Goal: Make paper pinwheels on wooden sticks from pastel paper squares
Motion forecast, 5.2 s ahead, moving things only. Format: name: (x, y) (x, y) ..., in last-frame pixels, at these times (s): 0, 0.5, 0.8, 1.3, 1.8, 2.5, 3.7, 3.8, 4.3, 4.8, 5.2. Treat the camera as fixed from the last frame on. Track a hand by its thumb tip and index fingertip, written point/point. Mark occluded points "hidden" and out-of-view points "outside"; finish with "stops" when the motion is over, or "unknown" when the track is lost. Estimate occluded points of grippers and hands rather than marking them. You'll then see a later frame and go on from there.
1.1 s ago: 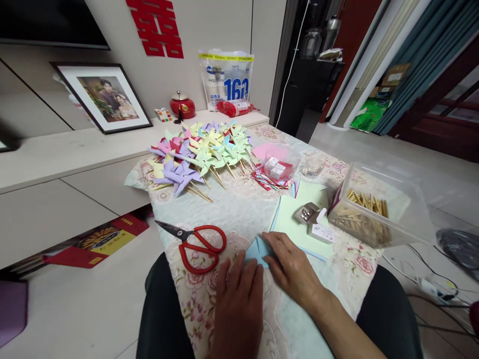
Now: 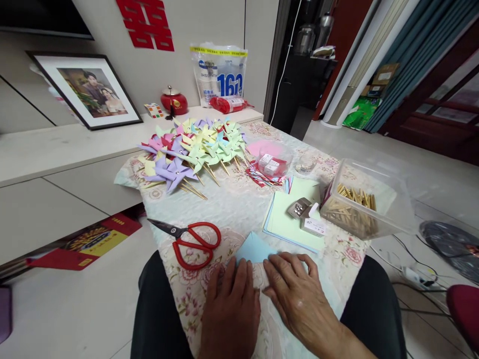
light blue paper square: (255, 250) (256, 249) (255, 250) (258, 247) (261, 252) (262, 256) (262, 253) (262, 254) (260, 257) stops
left hand: (256, 288)/(253, 267) (248, 267)/(253, 255) (248, 276)/(249, 261) (248, 261)/(253, 253) (253, 260)/(259, 257) (256, 256)/(261, 255) (248, 261)/(258, 247) (248, 260)/(260, 253) (248, 285)/(259, 269) (259, 301)/(261, 272) (264, 306)/(259, 273)
right hand: (265, 285)/(262, 265) (272, 264)/(266, 255) (271, 270)/(267, 258) (280, 265)/(273, 253) (274, 258)/(266, 251) (275, 265)/(266, 262) (274, 258)/(265, 256) (273, 258)/(264, 260) (266, 287)/(260, 271) (265, 302)/(262, 270) (268, 299)/(262, 272)

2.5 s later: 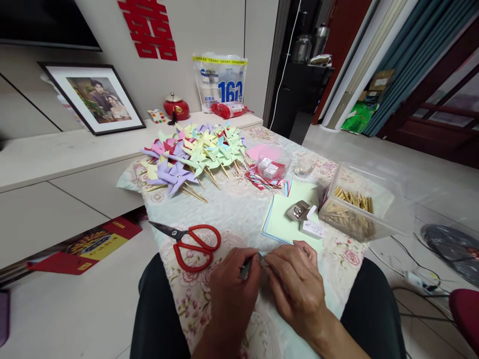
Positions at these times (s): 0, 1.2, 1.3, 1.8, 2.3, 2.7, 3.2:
light blue paper square: (260, 257) (261, 254) (260, 256) (259, 259) (258, 261) (258, 262) (251, 264)
left hand: (254, 258)/(259, 257) (247, 262)/(257, 248) (247, 262)/(258, 255) (247, 286)/(257, 271) (257, 302)/(260, 274) (262, 308)/(258, 275) (245, 302)/(249, 274)
right hand: (273, 266)/(264, 263) (272, 259)/(263, 257) (271, 259)/(262, 261) (264, 289)/(259, 273) (263, 303)/(261, 272) (266, 301)/(261, 274) (267, 276)/(255, 265)

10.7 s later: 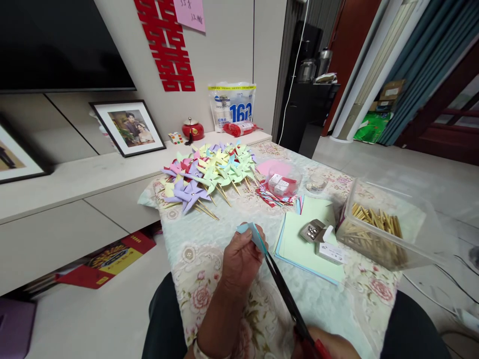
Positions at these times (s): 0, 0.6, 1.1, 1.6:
light blue paper square: (256, 237) (257, 236) (269, 234) (275, 232)
red-handled scissors: hidden hidden (326, 253) (304, 217)
left hand: (253, 230)/(252, 235) (260, 234)/(252, 238) (275, 232)/(268, 236) (269, 228)/(272, 228)

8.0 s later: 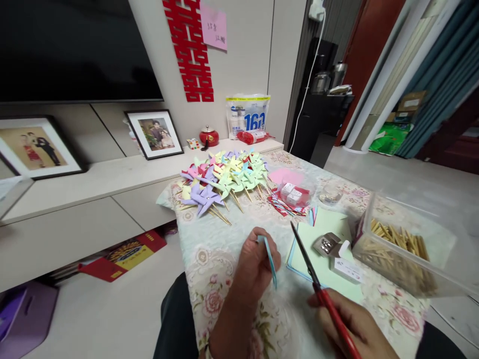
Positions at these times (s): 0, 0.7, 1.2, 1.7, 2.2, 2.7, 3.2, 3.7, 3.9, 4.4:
light blue paper square: (269, 257) (284, 323) (288, 248) (293, 246) (296, 247) (295, 242) (296, 243) (289, 247) (287, 251) (294, 260)
red-handled scissors: (321, 293) (232, 247) stops
left hand: (268, 242)/(266, 243) (288, 323)/(299, 315) (288, 240)/(280, 238) (301, 254)/(288, 233) (300, 253)/(290, 238) (289, 244)/(283, 235) (290, 254)/(285, 236) (288, 245)/(280, 245) (289, 247)/(278, 245) (292, 250)/(283, 250)
right hand: (304, 302)/(306, 315) (242, 256)/(237, 257) (309, 226)/(294, 229) (298, 238)/(295, 232) (303, 237)/(296, 239) (308, 236)/(290, 249) (304, 234)/(292, 246) (295, 246)/(288, 253) (295, 252)/(286, 257) (302, 244)/(298, 258)

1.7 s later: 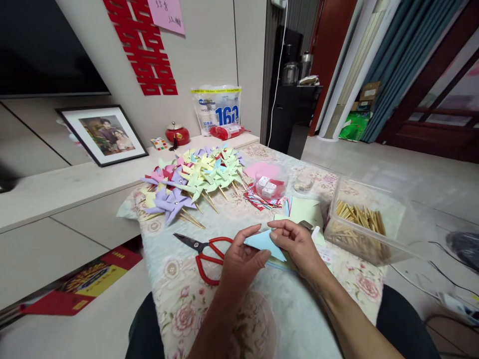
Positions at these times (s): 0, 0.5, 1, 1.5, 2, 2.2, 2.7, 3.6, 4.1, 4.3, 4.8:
light blue paper square: (265, 242) (267, 243) (266, 237) (268, 239) (262, 244) (259, 249) (266, 256) (269, 256) (279, 252) (284, 246) (276, 248)
left hand: (272, 249)/(261, 228) (270, 249)/(262, 234) (260, 241)/(256, 232) (262, 251)/(257, 233) (260, 242)/(254, 242) (261, 244)/(252, 242) (263, 247)/(256, 248) (265, 246)/(257, 247) (256, 239)/(267, 241) (282, 269)/(273, 234) (266, 246)/(264, 237)
right hand: (269, 233)/(268, 226) (272, 232)/(267, 235) (277, 230)/(262, 246) (275, 228)/(265, 242) (266, 242)/(262, 250) (265, 249)/(259, 255) (272, 239)/(270, 253) (272, 244)/(265, 231) (276, 243)/(273, 216) (281, 236)/(279, 211) (274, 242)/(275, 217)

